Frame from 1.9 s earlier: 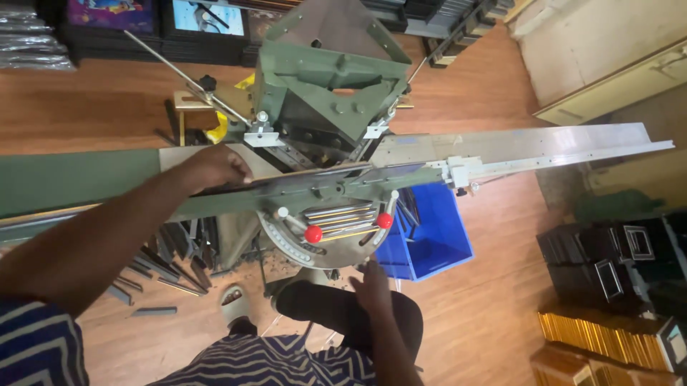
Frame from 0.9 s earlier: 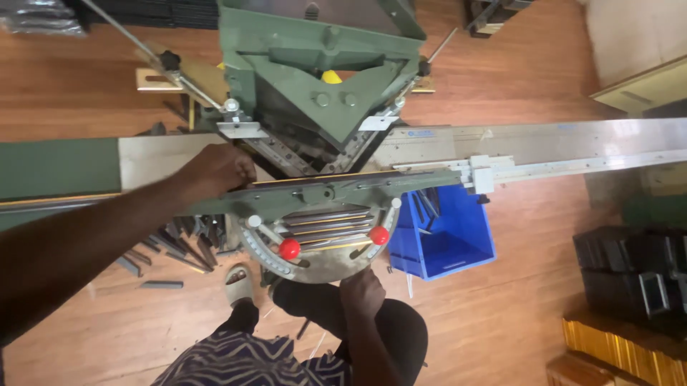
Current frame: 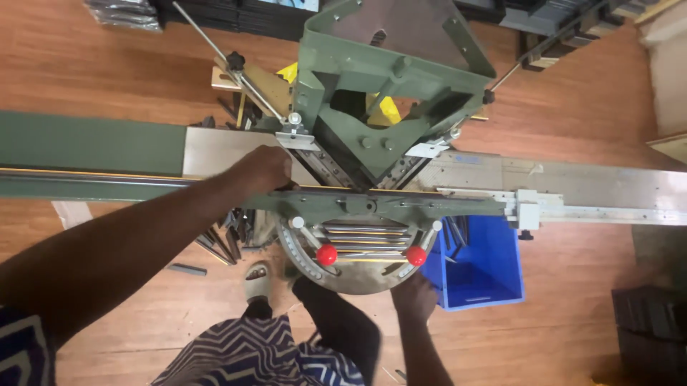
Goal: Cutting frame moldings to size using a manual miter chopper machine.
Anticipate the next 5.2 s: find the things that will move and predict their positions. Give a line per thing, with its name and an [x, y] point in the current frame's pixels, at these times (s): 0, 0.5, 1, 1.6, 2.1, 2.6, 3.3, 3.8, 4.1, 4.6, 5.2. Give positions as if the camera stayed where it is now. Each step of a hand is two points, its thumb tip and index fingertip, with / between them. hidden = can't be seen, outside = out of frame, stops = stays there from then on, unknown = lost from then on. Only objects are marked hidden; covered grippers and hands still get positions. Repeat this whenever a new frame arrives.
long black and gold molding strip: [188, 181] [193, 176] [193, 180] [200, 177] [199, 181] [174, 186] [173, 170] [169, 189] [154, 189] [175, 182] [186, 186]
red-knobbed blade advance lever: [414, 295] [425, 277] [424, 278] [442, 268] [381, 309] [360, 337] [360, 337] [360, 337] [360, 337] [371, 331] [408, 295]
short black and gold molding piece: hidden hidden hidden hidden hidden [416, 198] [539, 182] [366, 280] [366, 269] stops
left hand: [295, 191]/[277, 179] [297, 187]/[279, 177] [295, 185]/[279, 179] [296, 188]/[282, 180] [301, 188]/[288, 179] [298, 189]/[290, 181] [304, 178]/[297, 173] [304, 188]/[309, 184] [245, 193]/[250, 190] [284, 186]/[289, 184] [271, 183]/[275, 183]
right hand: [397, 269]/[411, 269] [405, 261]/[409, 255] [406, 261]/[412, 256] [418, 256]/[429, 258] [370, 293]/[377, 286] [428, 196]/[420, 184] [527, 218]/[523, 218] [368, 278]/[363, 281] [380, 289]/[370, 299] [361, 311]/[380, 299] [392, 270]/[401, 263]

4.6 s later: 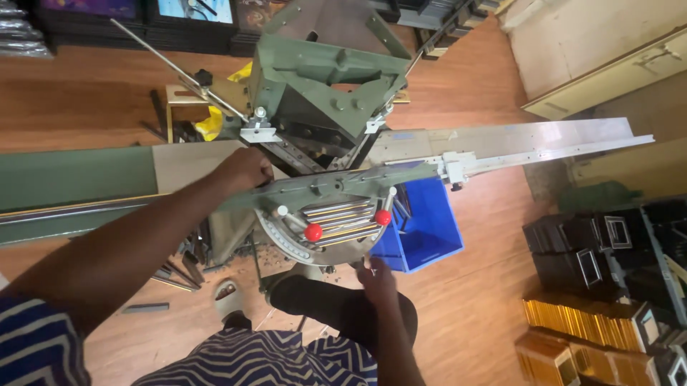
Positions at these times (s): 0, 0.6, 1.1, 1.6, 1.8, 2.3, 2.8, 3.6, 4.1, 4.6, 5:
long black and gold molding strip: [161, 199] [180, 196] [172, 191] [171, 195] [168, 196] [172, 196] [177, 189] [163, 195] [134, 199] [137, 196] [141, 202]
red-knobbed blade advance lever: [375, 274] [393, 241] [397, 232] [397, 225] [399, 226] [397, 229] [404, 219] [369, 268] stops
short black and gold molding piece: hidden hidden hidden hidden hidden hidden hidden [374, 164] [367, 165] [431, 211] [366, 241]
left hand: [265, 180]/[268, 179] [256, 178]/[259, 178] [255, 178]/[255, 176] [257, 182]/[251, 180] [262, 185]/[253, 179] [260, 180]/[254, 176] [261, 180]/[256, 177] [276, 170]/[263, 176] [275, 164]/[264, 168] [274, 167]/[267, 168] [260, 180]/[259, 177]
right hand: [357, 271]/[369, 258] [371, 233]/[376, 226] [374, 229]/[377, 221] [378, 224]/[381, 219] [378, 228]/[382, 225] [378, 226]/[380, 220] [380, 224]/[388, 215] [424, 207]/[424, 202] [386, 167]/[371, 165] [425, 214]/[421, 220] [365, 241]/[364, 245]

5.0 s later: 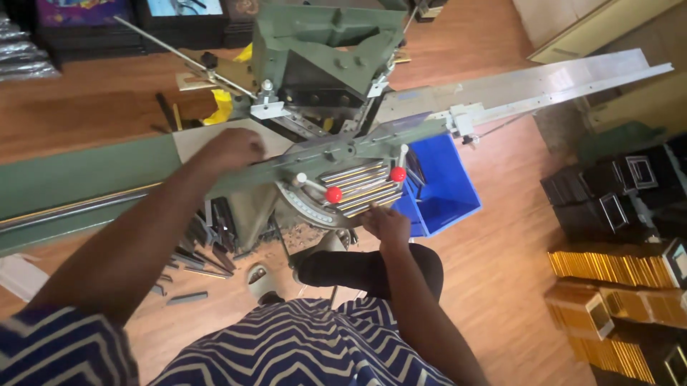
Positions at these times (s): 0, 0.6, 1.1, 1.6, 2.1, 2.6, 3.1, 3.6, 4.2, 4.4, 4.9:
long black and gold molding strip: [150, 190] [181, 181] [171, 186] [180, 182] [181, 182] [177, 182] [179, 185] [183, 181] [178, 183] [174, 181] [165, 182]
red-knobbed blade advance lever: [383, 232] [389, 234] [381, 235] [406, 217] [405, 217] [411, 200] [410, 203] [413, 192] [399, 221] stops
left hand: [261, 157]/[260, 155] [293, 148]/[301, 144] [260, 162]/[261, 159] [260, 163]/[261, 162] [261, 162]/[262, 163] [264, 162]/[261, 161] [264, 162]/[262, 161] [265, 164]/[260, 162] [277, 147]/[264, 153] stops
right hand: [372, 206]/[371, 210] [387, 209]/[382, 217] [359, 231]/[375, 214] [386, 209]/[388, 199] [384, 205]/[391, 199] [392, 197]/[387, 189] [390, 198]/[387, 190] [385, 191]/[396, 187] [390, 217]/[394, 208] [437, 120]/[436, 122] [390, 123]/[385, 119]

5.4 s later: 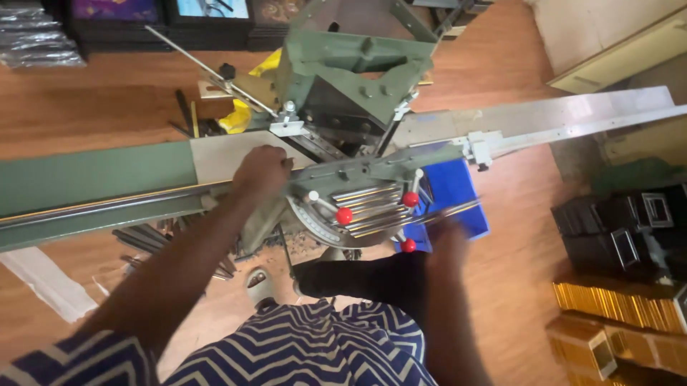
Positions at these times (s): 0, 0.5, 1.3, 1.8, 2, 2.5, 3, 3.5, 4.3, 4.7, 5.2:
long black and gold molding strip: [177, 193] [165, 198] [193, 183] [188, 191] [189, 187] [184, 188] [183, 190] [184, 185] [196, 184] [180, 187] [166, 185]
red-knobbed blade advance lever: [408, 246] [408, 246] [408, 246] [414, 238] [414, 237] [418, 225] [419, 228] [424, 211] [395, 250] [391, 258] [391, 258]
short black and gold molding piece: [448, 212] [379, 203] [369, 194] stops
short black and gold molding piece: hidden hidden hidden hidden hidden hidden hidden hidden [395, 144] [395, 144] [424, 118]
left hand: [292, 163]/[283, 165] [261, 174]/[258, 173] [270, 165]/[270, 164] [272, 175]/[271, 173] [273, 172]/[272, 171] [274, 176]/[269, 172] [279, 174]/[270, 169] [278, 175]/[270, 172] [289, 162]/[274, 166] [289, 163]/[275, 164] [289, 160]/[276, 160]
right hand: [443, 213]/[433, 218] [384, 211]/[378, 220] [393, 243]/[401, 230] [398, 223]/[406, 224] [396, 223]/[406, 223] [398, 216]/[403, 210] [400, 218]/[409, 215] [401, 205]/[406, 200] [385, 251]/[391, 239] [406, 130]/[400, 127] [429, 123]/[431, 122]

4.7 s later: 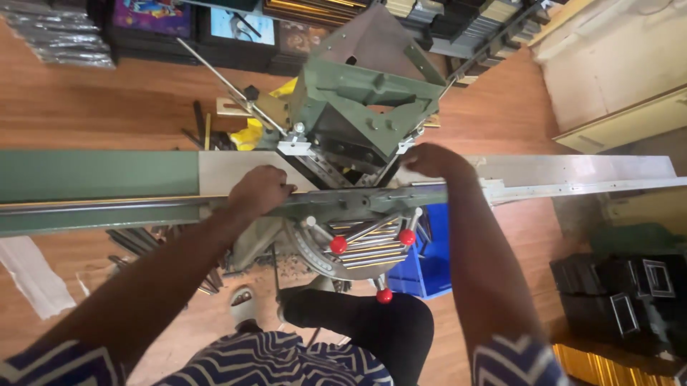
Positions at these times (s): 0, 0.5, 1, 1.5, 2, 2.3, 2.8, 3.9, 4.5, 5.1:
long black and gold molding strip: [182, 200] [169, 198] [189, 202] [146, 214] [195, 204] [197, 204] [195, 203] [192, 198] [196, 198] [201, 200]
red-knobbed blade advance lever: [384, 295] [384, 295] [384, 295] [384, 295] [381, 297] [383, 292] [413, 268] [417, 263] [425, 247] [404, 282]
short black and gold molding piece: [403, 186] [430, 160] [376, 262] [372, 238] stops
left hand: [293, 189]/[279, 188] [293, 186]/[281, 184] [292, 188]/[283, 186] [240, 199]/[242, 196] [293, 196]/[299, 191] [281, 193]/[291, 190] [285, 194]/[279, 191] [289, 195]/[280, 190] [288, 192]/[280, 189] [307, 179]/[286, 187]
right hand: [411, 170]/[406, 166] [435, 166]/[438, 165] [378, 276]/[377, 272] [395, 271]/[388, 274] [356, 296]/[367, 280] [370, 273]/[380, 271] [396, 256]/[405, 253] [399, 258]/[406, 252] [405, 245]/[410, 239] [392, 266]/[398, 269]

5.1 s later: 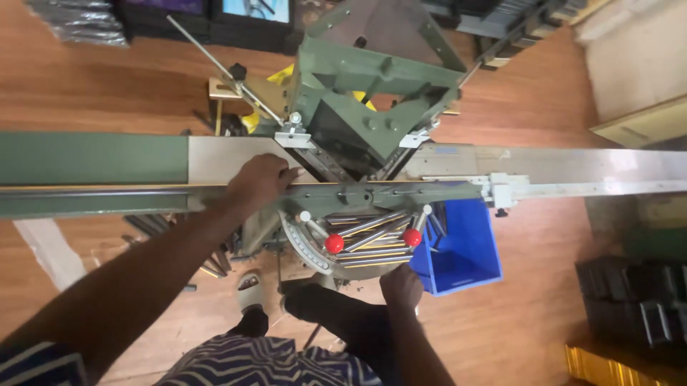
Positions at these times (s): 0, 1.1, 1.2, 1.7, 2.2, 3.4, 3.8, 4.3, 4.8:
long black and gold molding strip: [188, 190] [159, 192] [160, 193] [170, 192] [181, 187] [161, 189] [164, 187] stops
red-knobbed blade advance lever: [401, 286] [390, 292] [390, 292] [386, 299] [382, 305] [413, 269] [412, 271] [417, 262] [417, 262]
short black and gold molding piece: [403, 181] [465, 157] [504, 207] [378, 252] [365, 243] stops
left hand: [301, 173]/[280, 180] [297, 176]/[280, 183] [293, 177]/[278, 183] [271, 185]/[267, 179] [296, 182]/[306, 176] [266, 191]/[259, 186] stops
right hand: [393, 267]/[399, 270] [474, 176]/[477, 173] [490, 217]/[483, 221] [377, 252]/[373, 254] [381, 273]/[372, 281] [393, 257]/[403, 253] [396, 263]/[403, 258] [405, 255]/[409, 246] [400, 249]/[408, 244]

